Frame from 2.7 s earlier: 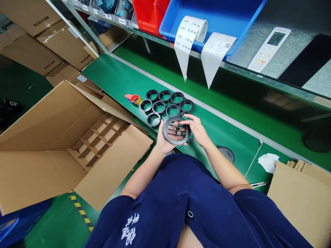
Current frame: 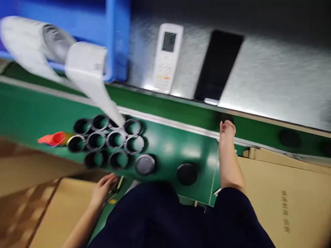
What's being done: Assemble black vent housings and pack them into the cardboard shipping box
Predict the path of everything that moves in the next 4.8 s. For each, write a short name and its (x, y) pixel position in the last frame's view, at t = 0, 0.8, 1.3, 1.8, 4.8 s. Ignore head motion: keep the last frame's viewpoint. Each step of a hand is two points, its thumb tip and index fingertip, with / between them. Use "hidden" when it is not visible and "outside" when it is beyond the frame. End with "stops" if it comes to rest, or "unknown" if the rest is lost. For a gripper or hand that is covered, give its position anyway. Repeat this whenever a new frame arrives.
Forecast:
black round louvered vent: (226, 121) (119, 185) (120, 189) (131, 185) (163, 144)
left hand: (125, 171)/(122, 169) (87, 188)/(113, 176) (87, 192)/(115, 186) (112, 181)/(128, 182) (146, 148)/(144, 142)
right hand: (224, 123)/(226, 123) (111, 195)/(108, 187) (109, 205)/(108, 194) (124, 214)/(118, 187) (178, 131)/(180, 130)

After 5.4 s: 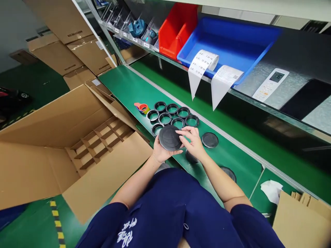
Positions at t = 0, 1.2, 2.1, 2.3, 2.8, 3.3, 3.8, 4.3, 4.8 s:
black round louvered vent: (192, 157) (192, 157) (192, 157) (192, 157) (197, 154) (199, 159) (117, 152) (83, 142) (92, 144)
black round louvered vent: (170, 138) (168, 150) (172, 138) (171, 137) (174, 140) (176, 147) (76, 150) (74, 149) (80, 152)
left hand: (159, 134)/(175, 133) (154, 141)/(173, 144) (150, 149)/(156, 151) (148, 152)/(153, 153) (172, 145)/(170, 138) (179, 157)/(179, 140) (87, 151)/(72, 147) (84, 149)/(71, 146) (87, 150)/(82, 149)
right hand: (180, 137)/(176, 133) (174, 150)/(170, 146) (165, 146)/(172, 131) (164, 141)/(170, 130) (178, 145)/(185, 136) (193, 164)/(196, 150) (116, 157)/(110, 142) (83, 148)/(79, 137) (92, 147)/(91, 141)

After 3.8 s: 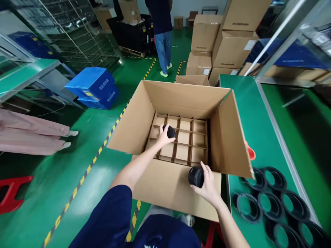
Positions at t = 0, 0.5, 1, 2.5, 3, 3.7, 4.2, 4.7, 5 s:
black round louvered vent: outside outside outside outside outside (217, 204) (200, 128) stops
black round louvered vent: (196, 176) (170, 119) (170, 123) hidden (173, 123) stops
black round louvered vent: outside outside outside outside outside (191, 145) (187, 123) stops
black round louvered vent: (169, 132) (161, 118) (160, 122) stops
left hand: (174, 140)/(169, 125) (165, 124)/(161, 113) (164, 125)/(163, 119) outside outside (197, 156)/(191, 138) (189, 130)/(190, 119) (190, 129)/(189, 122) (190, 130)/(189, 122)
right hand: (194, 185)/(202, 163) (167, 124)/(172, 112) (169, 126)/(172, 120) outside unknown

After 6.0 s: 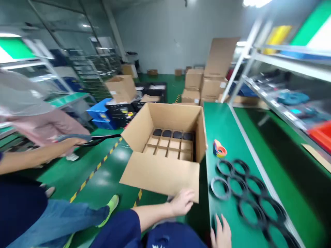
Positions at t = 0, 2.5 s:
left hand: (190, 205)/(195, 197) outside

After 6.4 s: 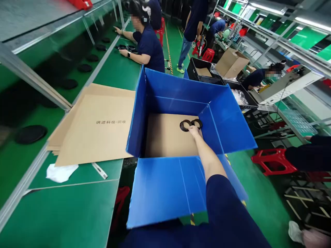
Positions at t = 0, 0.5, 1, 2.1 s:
pair of black plastic rings: (191, 125) (188, 126) (183, 127) outside

